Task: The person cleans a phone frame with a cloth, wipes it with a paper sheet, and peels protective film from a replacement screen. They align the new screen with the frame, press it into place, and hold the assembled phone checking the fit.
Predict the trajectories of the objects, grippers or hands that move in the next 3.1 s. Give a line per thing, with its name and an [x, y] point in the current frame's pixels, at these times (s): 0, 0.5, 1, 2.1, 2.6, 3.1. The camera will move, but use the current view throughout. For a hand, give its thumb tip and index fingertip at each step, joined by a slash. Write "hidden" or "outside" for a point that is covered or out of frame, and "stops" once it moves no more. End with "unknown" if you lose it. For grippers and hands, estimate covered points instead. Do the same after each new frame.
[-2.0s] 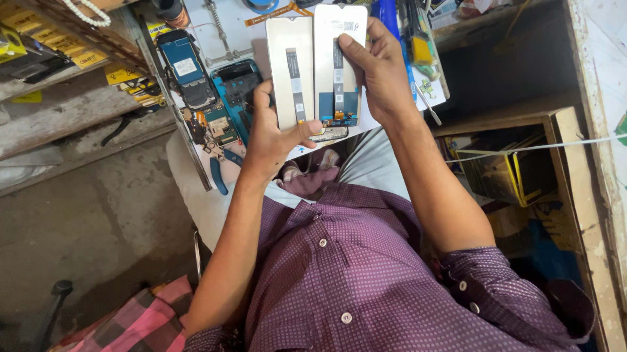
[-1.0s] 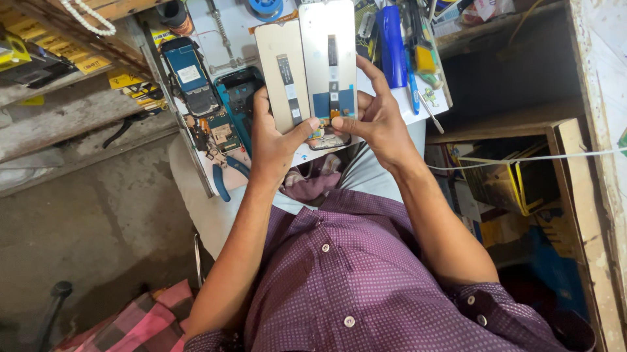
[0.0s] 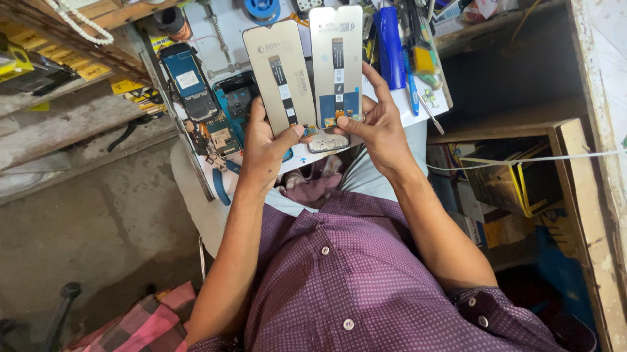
beige-backed phone screen marked 600+: [280, 79] [276, 79] [276, 83] [274, 80] [273, 78] [260, 73]
left hand: [300, 126]/[283, 92] [296, 126]/[285, 98] [296, 128]/[285, 101] [295, 126]/[283, 100] [294, 125]/[283, 99] [279, 116]/[273, 90]
right hand: [337, 121]/[360, 64] [338, 124]/[348, 79] [335, 127]/[342, 83] [335, 126]/[343, 81] [337, 125]/[345, 81] [345, 121]/[351, 82]

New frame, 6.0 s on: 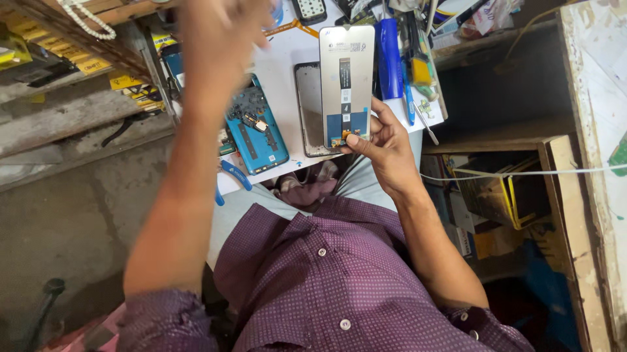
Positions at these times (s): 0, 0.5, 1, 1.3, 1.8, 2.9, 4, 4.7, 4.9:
silver-backed phone screen with flex cable: [347, 85] [300, 90] [288, 81] [290, 83] [286, 92] [301, 101] [307, 103] [302, 100] [298, 101]
blue protective film: [347, 125] [316, 130] [307, 127] [310, 130] [310, 137] [317, 143] [323, 145] [323, 142] [322, 140]
left hand: [284, 17]/outside [305, 123]/[306, 117] [288, 115]/[296, 108] [305, 138]/[295, 103] [317, 160]/[284, 102] [326, 159]/[290, 112] [329, 162]/[297, 110] [331, 156]/[308, 113] [324, 147]/[308, 113]
right hand: [347, 138]/[358, 95] [322, 148]/[327, 93] [338, 142]/[324, 138] [351, 148]/[336, 150] [351, 144]/[336, 151] [334, 133]/[330, 117] [339, 134]/[339, 122] [345, 142]/[340, 137] [343, 144]/[337, 141]

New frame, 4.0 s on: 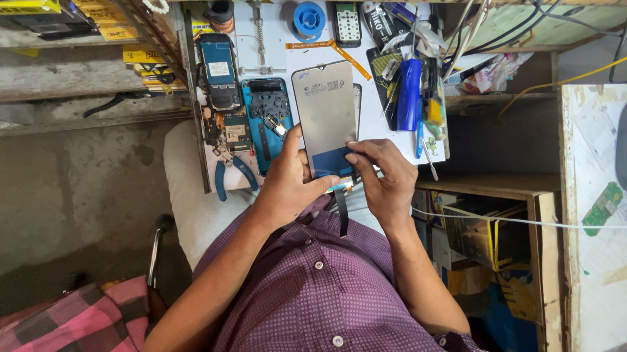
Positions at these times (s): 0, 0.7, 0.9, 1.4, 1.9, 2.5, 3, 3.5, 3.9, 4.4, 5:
silver-backed phone screen with flex cable: [326, 119] [322, 116] [319, 116] [310, 117] [308, 104] [297, 88] [259, 75] [242, 83] [264, 94] [289, 124] [318, 196]
blue protective film: [332, 162] [333, 159] [333, 157] [335, 159] [345, 152] [330, 169] [394, 176] [378, 143] stops
left hand: [335, 179]/[313, 124] [338, 174]/[322, 129] [333, 164]/[323, 129] [320, 146]/[313, 124] [322, 132]/[315, 116] [311, 118]/[300, 97] [277, 101]/[261, 75] [263, 105]/[253, 87] [284, 120]/[275, 107] [306, 149]/[301, 132] [325, 154]/[321, 136]
right hand: [351, 155]/[355, 144] [355, 163]/[354, 157] [353, 165]/[351, 161] [343, 170]/[348, 148] [348, 171]/[344, 162] [341, 193]/[339, 184] [414, 166]/[418, 163] [396, 150]/[417, 122] [340, 154]/[338, 130] [344, 127]/[342, 120] [328, 153]/[334, 143]

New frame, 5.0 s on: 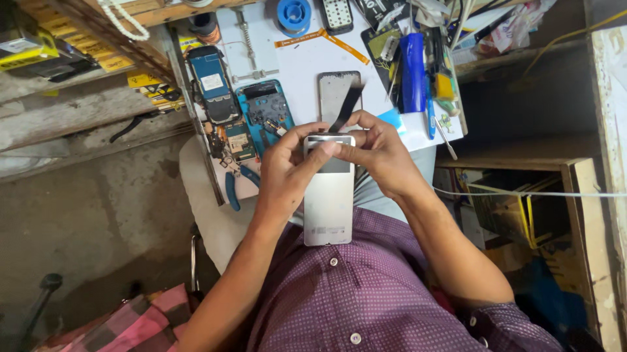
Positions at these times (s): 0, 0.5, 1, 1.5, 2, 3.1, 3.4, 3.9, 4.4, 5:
silver-backed phone screen with flex cable: [329, 190] [324, 196] [312, 204] [318, 206] stops
metal tweezers: hidden hidden hidden hidden hidden [416, 144] [391, 153] [391, 151] [381, 159] [379, 159]
left hand: [330, 147]/[325, 128] [319, 143]/[319, 149] [297, 150]/[298, 150] [310, 150]/[315, 152] [315, 149]/[319, 157] [318, 153]/[323, 152] stops
right hand: [334, 145]/[340, 133] [342, 142]/[339, 143] [351, 139]/[349, 138] [393, 90]/[403, 85] [391, 84]/[398, 86] [375, 147]/[383, 132] [361, 154]/[365, 139] [357, 155]/[367, 140] [351, 157]/[362, 150] [348, 156]/[360, 150]

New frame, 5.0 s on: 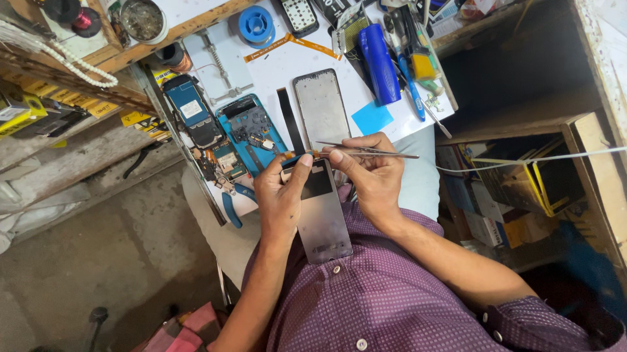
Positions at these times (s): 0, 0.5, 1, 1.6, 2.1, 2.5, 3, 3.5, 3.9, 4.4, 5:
metal tweezers: [369, 151] [365, 152] [369, 153] [364, 152] [382, 94] [368, 79] [353, 64] hidden hidden hidden [349, 82]
right hand: [338, 153]/[349, 145] [336, 156]/[346, 146] [339, 157]/[350, 146] [335, 157]/[346, 147] [362, 119]/[373, 92] [361, 87]/[362, 76] [358, 84]/[357, 80] [362, 51]/[360, 40] [357, 39]/[348, 26] [338, 43]/[343, 36] [349, 34]/[340, 26]

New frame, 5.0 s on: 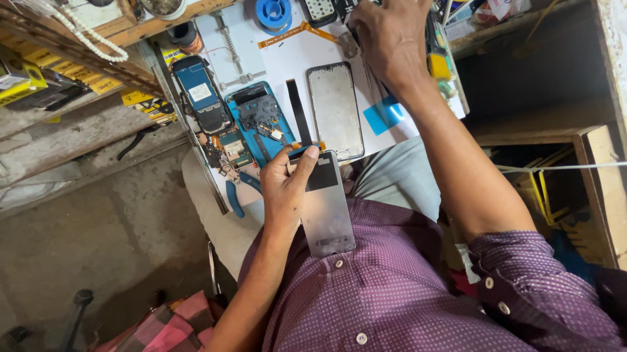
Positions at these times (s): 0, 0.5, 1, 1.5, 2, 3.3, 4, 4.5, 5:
small thin metal blade: hidden hidden [352, 90] [341, 134] [329, 138] [326, 138] [324, 145] [321, 146] hidden
right hand: [365, 27]/[356, 18] [354, 46]/[356, 36] [360, 85]/[362, 79] [347, 131]/[346, 126] [334, 139]/[333, 131] [332, 140]/[330, 133] [329, 147]/[328, 140] stops

